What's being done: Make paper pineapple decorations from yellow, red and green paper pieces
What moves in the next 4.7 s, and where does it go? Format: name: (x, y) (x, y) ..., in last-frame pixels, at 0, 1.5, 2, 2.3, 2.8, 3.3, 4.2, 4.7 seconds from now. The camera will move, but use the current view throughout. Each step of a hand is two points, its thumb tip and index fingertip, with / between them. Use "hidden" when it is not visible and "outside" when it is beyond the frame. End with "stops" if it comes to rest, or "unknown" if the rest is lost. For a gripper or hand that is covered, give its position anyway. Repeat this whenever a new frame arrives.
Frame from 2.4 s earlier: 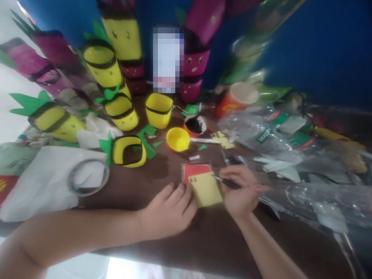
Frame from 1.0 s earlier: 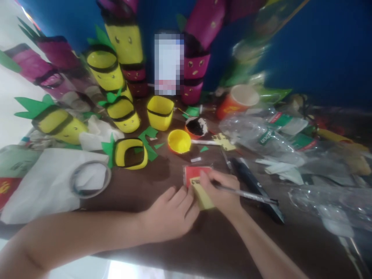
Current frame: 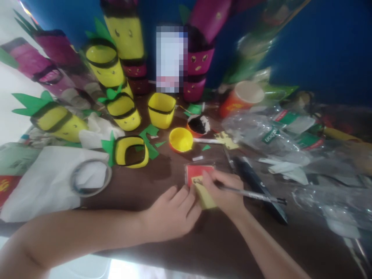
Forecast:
black pen: (243, 193) (248, 194) (246, 193) (246, 192) (247, 192) (245, 192) (249, 200) (243, 194)

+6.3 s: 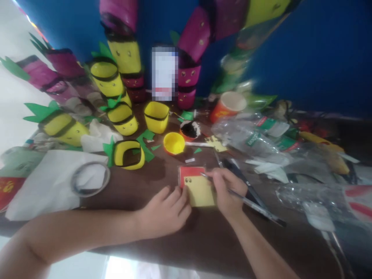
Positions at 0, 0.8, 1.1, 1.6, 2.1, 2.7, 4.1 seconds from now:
black pen: (244, 200) (286, 206) (281, 198) (290, 187) hidden hidden (307, 204)
yellow paper square: (199, 191) (194, 196) (194, 195) (184, 208) (190, 212) (195, 203) (197, 232)
black-handled scissors: (221, 164) (221, 164) (221, 164) (221, 164) (222, 176) (240, 205) (222, 237)
left hand: (184, 211)/(184, 201) (169, 198)/(176, 191) (182, 196)/(176, 195) (182, 195)/(179, 190) (192, 196)/(186, 195) (186, 190)/(187, 189) (199, 201)/(204, 184)
right hand: (214, 172)/(207, 176) (245, 166)/(236, 158) (240, 165)/(233, 161) (281, 194)/(257, 167) (233, 190)/(232, 192) (246, 217)/(232, 220) (246, 271)/(237, 271)

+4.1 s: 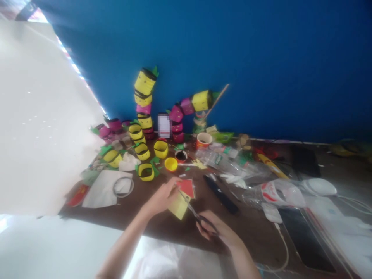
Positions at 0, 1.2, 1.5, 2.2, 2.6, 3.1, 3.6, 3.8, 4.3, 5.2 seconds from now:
yellow paper square: (179, 204) (179, 201) (178, 194) (181, 185) (187, 193) (186, 195) (187, 196) (187, 196) (187, 195) (190, 184)
black-handled scissors: (197, 215) (196, 215) (195, 212) (207, 211) (204, 213) (203, 215) (205, 216) (204, 216) (203, 216) (202, 206)
left hand: (179, 189)/(183, 183) (176, 184)/(175, 178) (174, 193)/(164, 182) (178, 188)/(176, 178) (182, 196)/(184, 184) (181, 196)/(183, 185) (180, 189)/(184, 185) (179, 189)/(184, 185) (181, 186)/(186, 182) (192, 196)/(185, 180)
right hand: (200, 219)/(202, 230) (196, 224)/(205, 230) (194, 218)/(202, 227) (211, 213)/(207, 223) (202, 212)/(210, 231) (203, 219)/(212, 232) (206, 225)/(212, 231) (205, 224)/(213, 231) (202, 223)/(211, 229) (200, 211)/(211, 219)

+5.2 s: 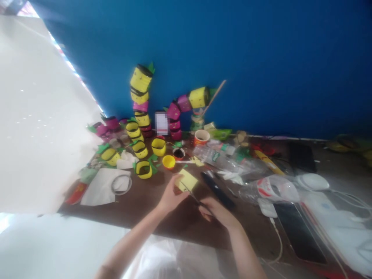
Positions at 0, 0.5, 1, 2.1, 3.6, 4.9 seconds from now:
yellow paper square: (187, 181) (187, 179) (182, 177) (172, 164) stops
black-handled scissors: (199, 202) (198, 198) (196, 197) (193, 193) (189, 197) (188, 197)
left hand: (189, 192)/(183, 177) (188, 188)/(184, 173) (186, 188)/(182, 172) (180, 182)/(181, 181) (181, 184)/(179, 184) (180, 183)/(178, 184)
right hand: (197, 207)/(207, 215) (197, 203)/(205, 210) (195, 198)/(200, 208) (189, 195)/(193, 206) (184, 199)/(187, 209) (183, 198)/(188, 210)

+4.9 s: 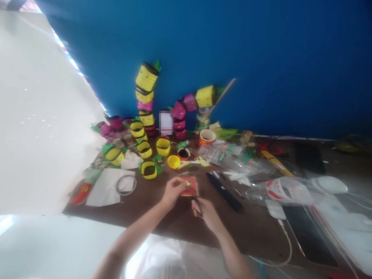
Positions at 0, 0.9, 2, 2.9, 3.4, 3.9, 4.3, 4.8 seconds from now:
left hand: (187, 184)/(184, 185) (186, 183)/(183, 184) (188, 185)/(184, 184) (186, 183)/(184, 184) (185, 181)/(186, 181) (187, 184)/(187, 183) (185, 183)/(183, 179) (185, 183)/(182, 178)

